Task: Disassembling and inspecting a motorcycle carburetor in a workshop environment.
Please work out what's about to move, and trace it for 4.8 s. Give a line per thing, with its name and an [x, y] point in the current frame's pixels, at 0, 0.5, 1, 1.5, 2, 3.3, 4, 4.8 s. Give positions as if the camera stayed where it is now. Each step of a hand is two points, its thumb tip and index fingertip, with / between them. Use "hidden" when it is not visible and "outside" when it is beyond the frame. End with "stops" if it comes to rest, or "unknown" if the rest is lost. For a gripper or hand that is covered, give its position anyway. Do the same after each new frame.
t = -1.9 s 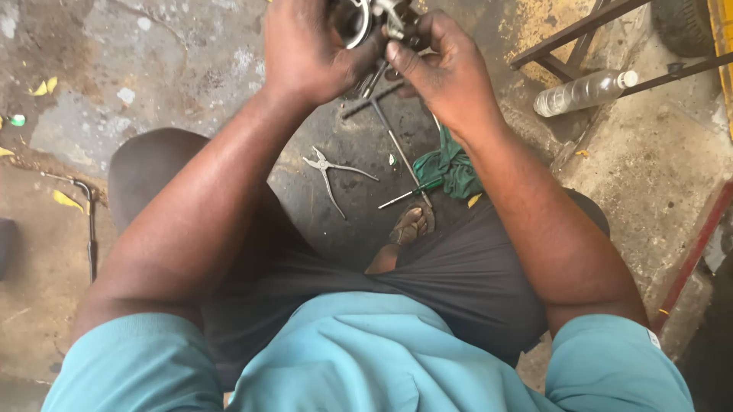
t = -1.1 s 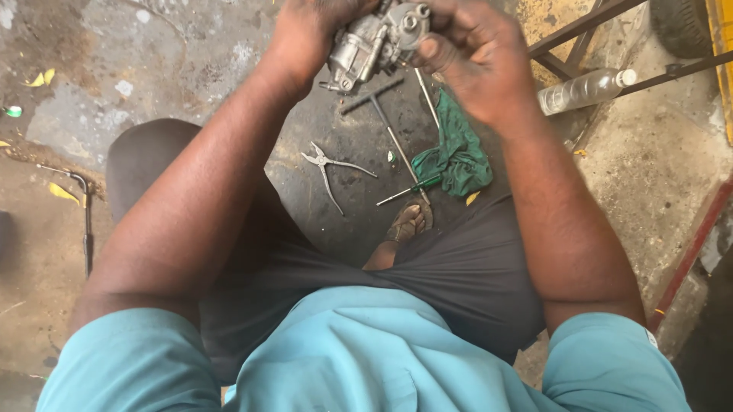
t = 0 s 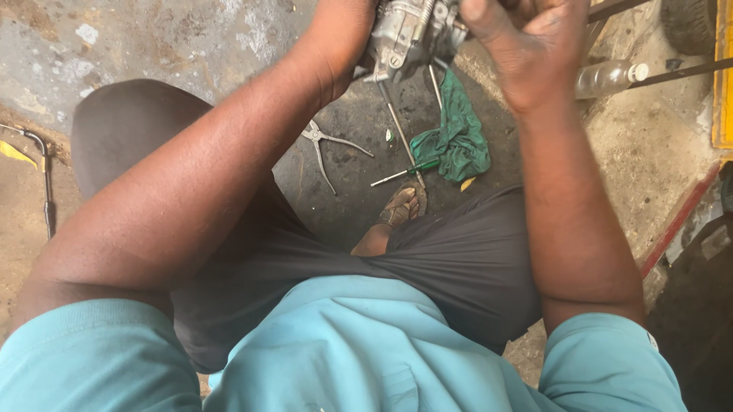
silver metal carburetor body: [408, 32] [415, 35] [404, 27] [400, 10] [358, 19] [369, 31] [374, 31] [389, 22]
small metal throttle cam plate: hidden hidden outside [445, 3] [403, 3] [414, 35] [415, 28] [429, 9]
left hand: outside/[402, 4] outside/[409, 10] outside outside outside [370, 6]/outside [372, 5]/outside [387, 5]/outside
right hand: [478, 8]/outside outside outside [442, 31]/outside [394, 35]/outside [402, 63]/[426, 15] [390, 44]/[430, 23] [419, 42]/outside

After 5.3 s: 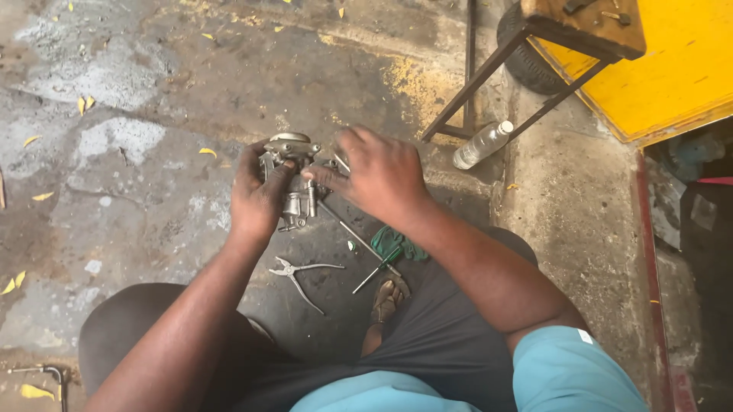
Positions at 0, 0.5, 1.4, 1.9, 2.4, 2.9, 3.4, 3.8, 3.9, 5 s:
silver metal carburetor body: [293, 177] [293, 172] [335, 144] [300, 165] [296, 167] [292, 154] [309, 131] [277, 145] [287, 146] [372, 198]
small metal throttle cam plate: [331, 156] [323, 163] [348, 146] [327, 161] [322, 165] [314, 145] [300, 141] [290, 137] [297, 142] [403, 201]
left hand: [288, 165]/[274, 145] [286, 158]/[276, 141] [329, 126]/[313, 110] [301, 151]/[274, 125] [297, 151]/[284, 127] [286, 137]/[280, 121] [311, 117]/[291, 98] [271, 126]/[266, 104] [282, 126]/[270, 113] [366, 182]/[363, 159]
right hand: [309, 181]/[348, 143] [321, 188]/[325, 140] [354, 161]/[348, 114] [326, 173]/[346, 133] [324, 187]/[310, 149] [322, 165]/[328, 112] [327, 150]/[357, 128] [301, 155]/[293, 124] [311, 161]/[312, 138] [414, 215]/[405, 182]

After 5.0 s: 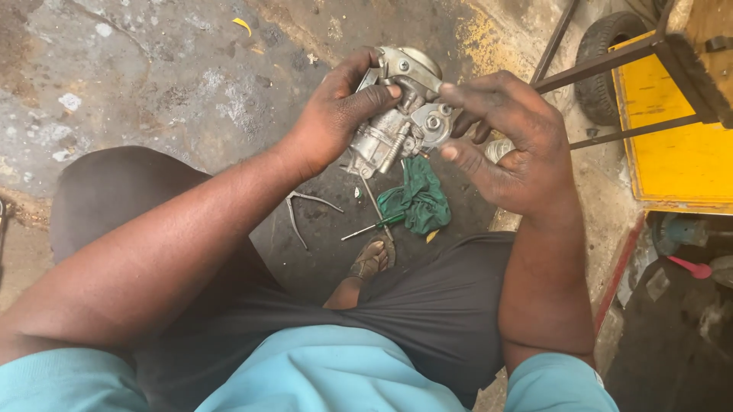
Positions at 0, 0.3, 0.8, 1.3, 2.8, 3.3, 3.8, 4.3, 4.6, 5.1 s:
silver metal carburetor body: [393, 112] [402, 104] [401, 89] [367, 40] [357, 47] [362, 57] [377, 76] [374, 83] [363, 70] [345, 83]
small metal throttle cam plate: [433, 124] [441, 113] [441, 100] [414, 45] [406, 51] [410, 53] [419, 87] [413, 95] [401, 87] [383, 76]
left hand: [393, 92]/[397, 67] [401, 85]/[387, 54] [403, 76]/[384, 32] [384, 66]/[332, 3] [367, 68]/[323, 6] [372, 67]/[322, 5] [381, 76]/[346, 17] [384, 73]/[350, 33] [367, 66]/[339, 27] [346, 66]/[326, 35]
right hand: [438, 147]/[446, 100] [431, 142]/[452, 85] [426, 116]/[465, 95] [410, 108]/[416, 101] [395, 106]/[404, 108] [394, 114]/[414, 105] [421, 92]/[438, 92] [419, 101]/[427, 82] [407, 90]/[425, 74] [382, 92]/[404, 76]

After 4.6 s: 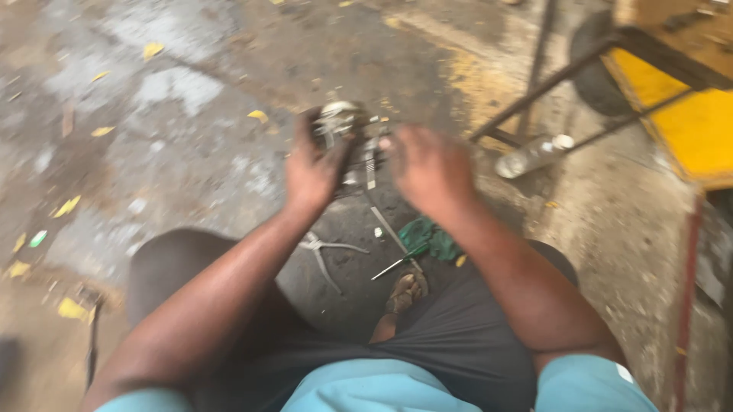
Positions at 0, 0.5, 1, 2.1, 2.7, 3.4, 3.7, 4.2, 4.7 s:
silver metal carburetor body: [347, 141] [335, 154] [335, 155] [354, 146] [365, 143] [368, 143] [367, 141] [363, 136] [361, 156]
small metal throttle cam plate: [380, 149] [366, 141] hidden [381, 138] [402, 154] [407, 156] [409, 153] [476, 124] [444, 168]
left hand: [349, 137]/[322, 110] [333, 141]/[312, 119] [333, 144]/[310, 122] [343, 131]/[338, 114] [365, 137]/[344, 99] [366, 141]/[347, 100] [368, 139]/[347, 98] [361, 125]/[345, 96] [364, 138]/[365, 114]
right hand: [388, 148]/[400, 132] [367, 154]/[384, 137] [370, 157]/[375, 146] [429, 114]/[421, 120] [388, 175]/[394, 135] [397, 170]/[398, 143] [399, 167]/[402, 136] [471, 123]/[461, 106] [401, 178]/[394, 143]

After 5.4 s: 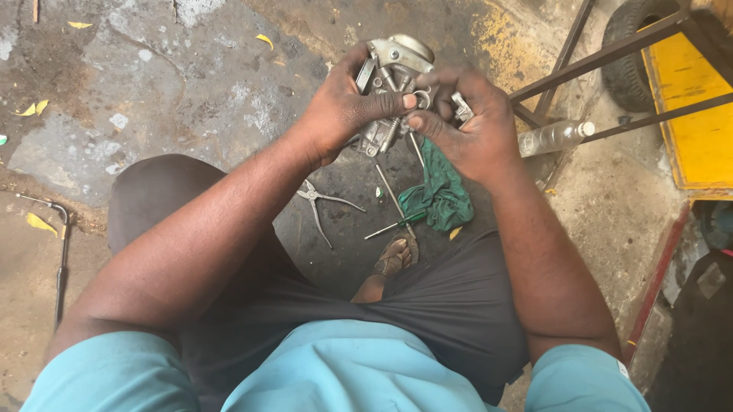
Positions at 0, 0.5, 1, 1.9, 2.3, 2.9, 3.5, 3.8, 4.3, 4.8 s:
silver metal carburetor body: [392, 94] [403, 90] [414, 86] [406, 95] [403, 99] [405, 99] [408, 109] [412, 111] [409, 112] [404, 100]
small metal throttle cam plate: [460, 109] hidden hidden [490, 108] [500, 107] [474, 133] [452, 137] [450, 139] [447, 140] [442, 126]
right hand: [409, 118]/[424, 91] [378, 164]/[378, 167] [380, 134]/[382, 129] [498, 131]/[494, 76] [527, 112]/[503, 71] [500, 123]/[475, 110] [462, 137]/[467, 121] [458, 136]/[458, 118] [454, 131]/[455, 120] [445, 146]/[448, 113]

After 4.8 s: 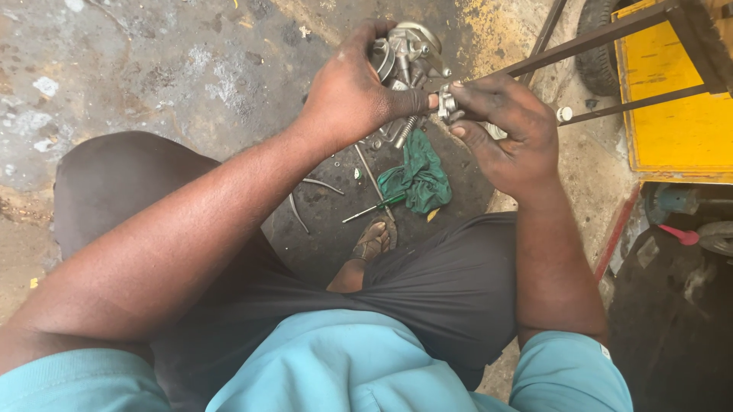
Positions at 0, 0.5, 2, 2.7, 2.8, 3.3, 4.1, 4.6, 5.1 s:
silver metal carburetor body: [407, 74] [401, 58] [411, 56] [412, 55] [414, 55] [418, 58] [405, 79] [399, 63] [398, 70]
small metal throttle cam plate: [448, 105] [440, 107] [460, 89] [460, 89] [462, 90] [464, 99] [442, 110] [442, 85] [444, 90]
left hand: [433, 108]/[383, 26] [422, 104]/[381, 2] [426, 87]/[380, 11] [412, 91]/[373, 11] [418, 90]/[377, 13] [431, 87]/[386, 5] [422, 115]/[417, 9] [415, 76]/[396, 1] [424, 75]/[398, 13]
right hand: [448, 127]/[455, 92] [436, 129]/[446, 95] [455, 103]/[468, 82] [442, 111]/[467, 84] [443, 112]/[469, 82] [442, 119]/[479, 85] [414, 131]/[443, 98] [415, 118]/[453, 66] [421, 117]/[458, 79]

